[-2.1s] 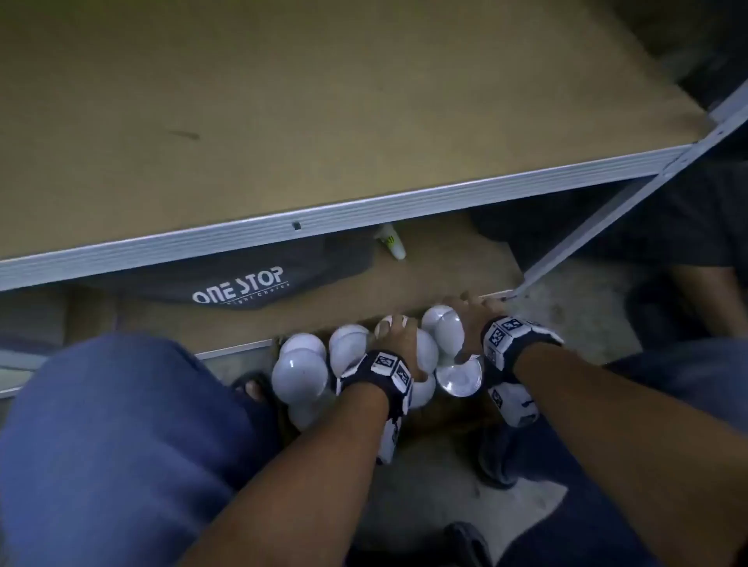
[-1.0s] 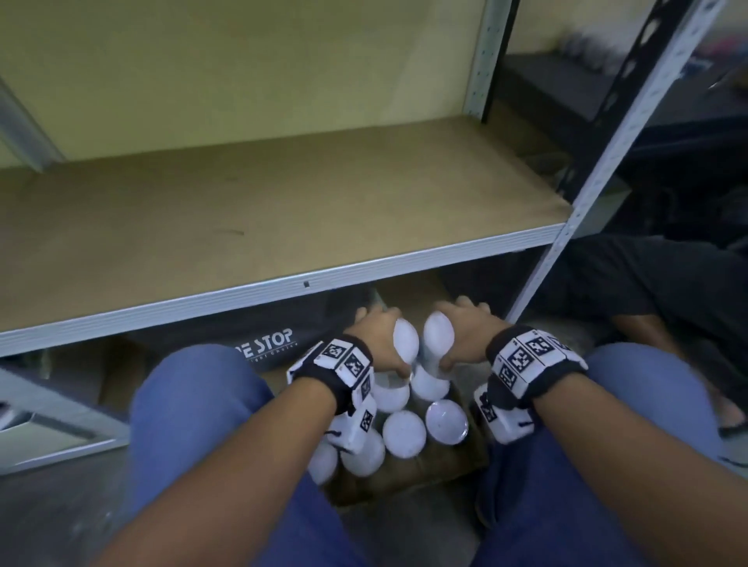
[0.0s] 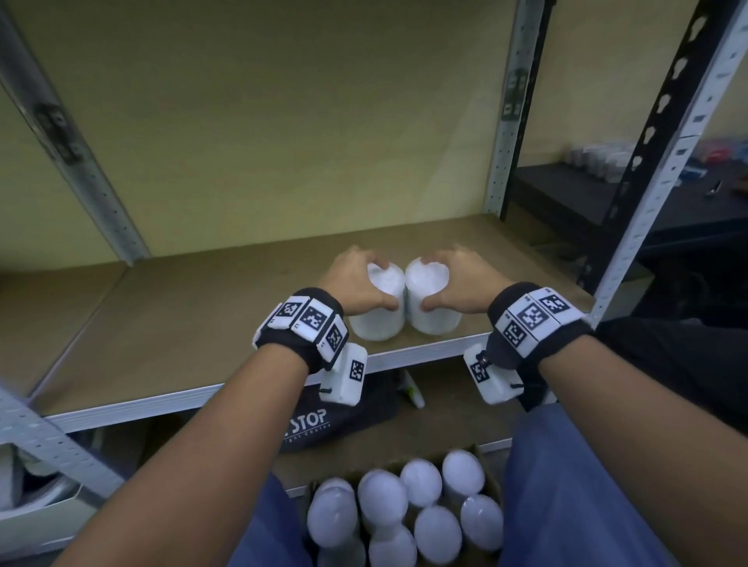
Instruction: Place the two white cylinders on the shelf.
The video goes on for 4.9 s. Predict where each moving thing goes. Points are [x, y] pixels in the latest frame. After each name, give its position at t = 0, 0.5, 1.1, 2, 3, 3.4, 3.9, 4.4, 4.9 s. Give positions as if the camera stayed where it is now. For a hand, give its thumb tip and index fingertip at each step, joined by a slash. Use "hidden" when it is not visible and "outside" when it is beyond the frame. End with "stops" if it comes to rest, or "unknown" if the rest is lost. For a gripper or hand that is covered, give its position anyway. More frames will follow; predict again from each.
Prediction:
white cylinder: [379, 302] [383, 316] [387, 314] [405, 269] [415, 221] [416, 218] [404, 222] stops
white cylinder: [430, 296] [432, 308] [431, 308] [441, 263] [439, 217] stops
left hand: [397, 304]/[386, 267] [403, 319]/[389, 282] [375, 312]/[386, 303] [398, 262]/[406, 255] [407, 213]/[412, 210] [411, 212]/[412, 196] [401, 259]/[396, 240] [366, 365]/[357, 342] [349, 494]/[338, 466]
right hand: [418, 309]/[421, 262] [422, 321]/[427, 271] [439, 306]/[435, 291] [445, 261]/[444, 250] [443, 210]/[443, 206] [446, 212]/[445, 196] [444, 255]/[441, 238] [416, 344]/[411, 325] [381, 470]/[382, 450]

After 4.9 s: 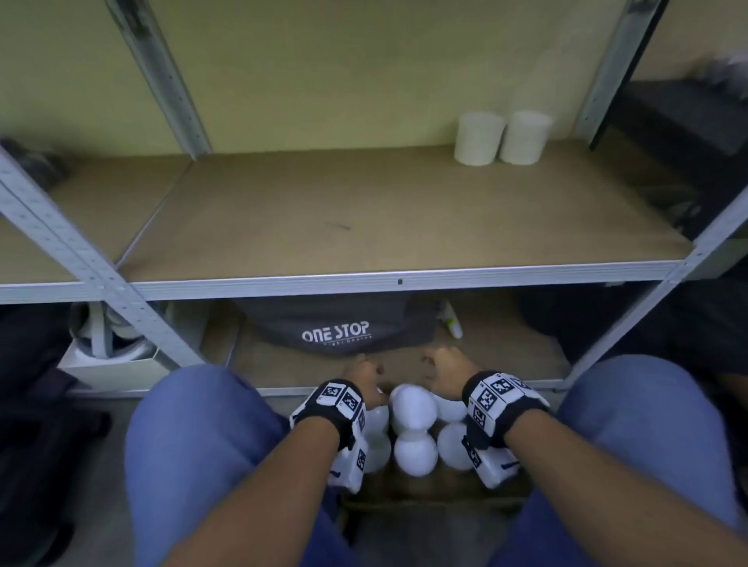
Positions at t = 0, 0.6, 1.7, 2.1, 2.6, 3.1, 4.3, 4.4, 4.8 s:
white cylinder: [372, 409] [367, 403] [384, 355] [395, 295] [401, 230] [400, 240] [397, 209] [395, 200] [394, 171]
white cylinder: [414, 408] [405, 404] [424, 357] [452, 296] [456, 228] [453, 233] [442, 207] [438, 199] [432, 168]
left hand: [388, 395]/[379, 371] [388, 434]/[377, 388] [392, 383]/[392, 327] [408, 315]/[405, 242] [420, 237]/[409, 182] [420, 239]/[408, 192] [381, 199]/[398, 188] [381, 190]/[395, 180] [384, 157]/[394, 150]
right hand: [421, 380]/[422, 364] [405, 435]/[398, 386] [419, 381]/[412, 335] [439, 315]/[431, 252] [441, 234]/[445, 188] [439, 237]/[442, 196] [456, 203]/[446, 189] [451, 194]/[443, 180] [447, 159]/[436, 149]

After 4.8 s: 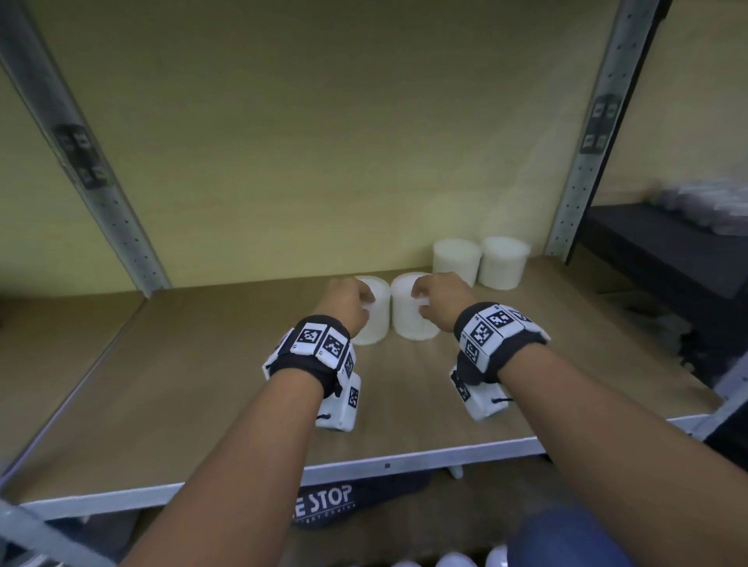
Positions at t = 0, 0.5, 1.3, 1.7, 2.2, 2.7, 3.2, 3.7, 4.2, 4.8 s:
white cylinder: [370, 310] [370, 280] [363, 272] stops
white cylinder: [411, 306] [404, 274] [410, 269] stops
left hand: [358, 305]/[369, 294] [359, 272]/[367, 265] [380, 288]/[383, 273] [431, 371]/[428, 344] [516, 521]/[508, 490] outside outside outside outside outside/[457, 510]
right hand: [427, 303]/[415, 290] [421, 269]/[409, 264] [433, 282]/[427, 264] [485, 371]/[474, 349] [558, 526]/[547, 500] outside outside outside outside outside/[491, 510]

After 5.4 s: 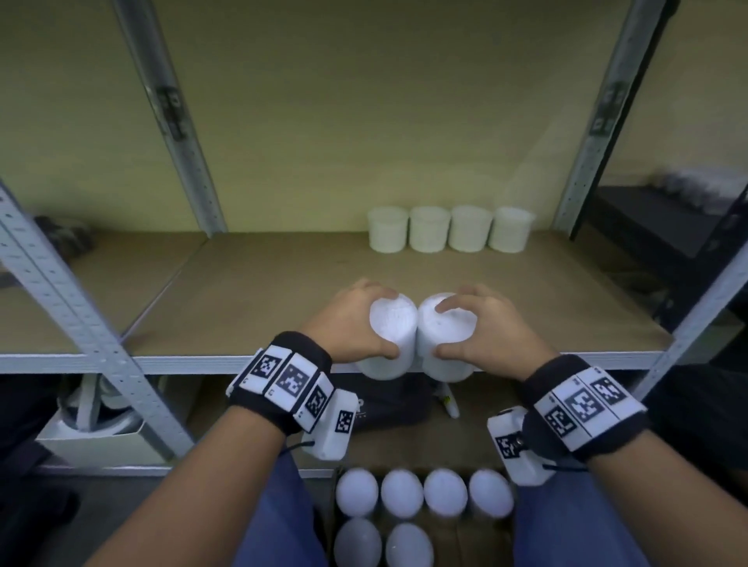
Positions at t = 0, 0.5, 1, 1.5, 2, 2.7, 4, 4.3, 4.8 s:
white cylinder: [389, 336] [382, 323] [386, 322] [374, 315] [336, 287] [312, 256] [311, 229] [305, 229] [305, 229]
white cylinder: [445, 336] [433, 321] [433, 321] [421, 313] [374, 284] [345, 252] [341, 227] stops
left hand: [400, 351]/[398, 294] [394, 331]/[384, 294] [389, 326]/[389, 308] [372, 310]/[378, 298] [327, 282]/[335, 272] [304, 247]/[310, 242] [311, 227]/[308, 211] [317, 234]/[318, 220] [345, 318]/[345, 299]
right hand: [435, 353]/[435, 310] [418, 329]/[426, 299] [445, 326]/[439, 309] [431, 314]/[424, 300] [380, 284]/[377, 273] [353, 245]/[349, 242] [341, 227]/[347, 212] [362, 244]/[361, 231] [391, 326]/[386, 306]

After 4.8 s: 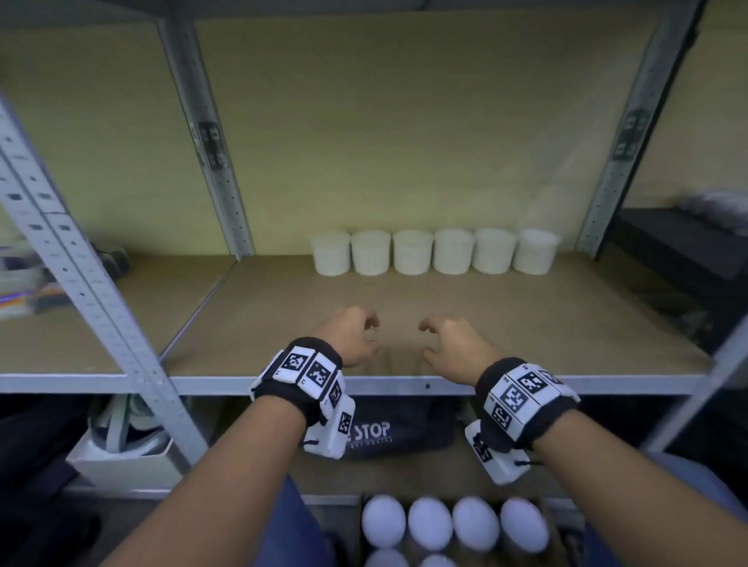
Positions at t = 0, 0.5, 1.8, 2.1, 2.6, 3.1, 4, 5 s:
white cylinder: [386, 560] [386, 560] outside outside [413, 503] [432, 424] [441, 332] [441, 330]
white cylinder: [438, 562] [438, 562] outside outside [451, 505] [487, 427] [489, 335] [492, 332]
left hand: [380, 340]/[378, 321] [403, 476]/[400, 457] outside outside/[401, 549] [420, 542]/[416, 477] [440, 448]/[439, 377] [458, 341]/[444, 301] [434, 329]/[447, 320]
right hand: [425, 348]/[419, 328] [438, 466]/[434, 444] outside/[427, 545] outside/[431, 543] [444, 537]/[444, 473] [481, 455]/[469, 384] [477, 340]/[482, 308] [498, 329]/[488, 320]

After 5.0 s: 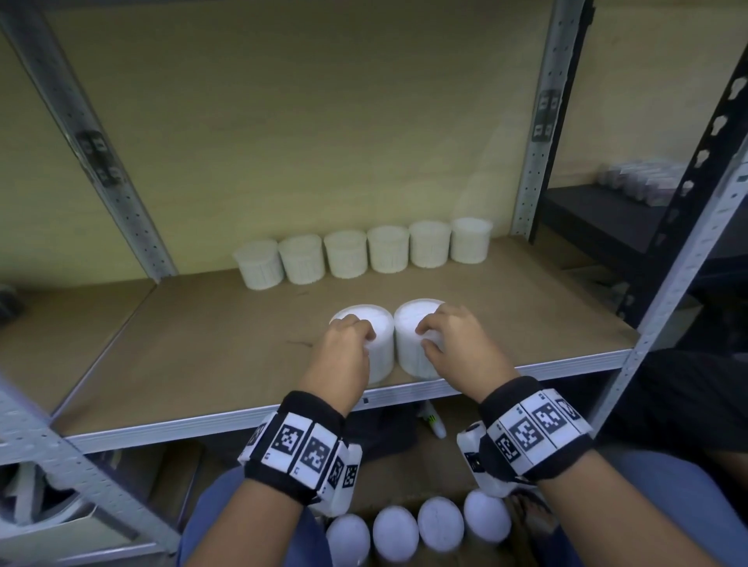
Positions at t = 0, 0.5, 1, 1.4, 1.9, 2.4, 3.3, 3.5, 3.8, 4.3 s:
white cylinder: [368, 343] [394, 327] [425, 303] [440, 289] [448, 276] [450, 269] [441, 267] stops
white cylinder: [420, 338] [444, 323] [470, 301] [478, 285] [482, 270] [483, 264] stops
left hand: [359, 343]/[374, 330] [383, 325]/[402, 317] [419, 295]/[432, 286] [432, 279]/[444, 271] [438, 267]/[451, 259] [440, 259]/[451, 251] [486, 356]/[478, 334] [493, 404]/[489, 386] [481, 477]/[473, 457] [456, 540]/[457, 505]
right hand: [425, 335]/[416, 324] [451, 319]/[443, 312] [480, 294]/[473, 288] [488, 275]/[482, 270] [496, 259]/[489, 256] [495, 253]/[488, 253] [518, 355]/[515, 343] [521, 404]/[520, 394] [512, 471]/[513, 461] [492, 536]/[495, 500]

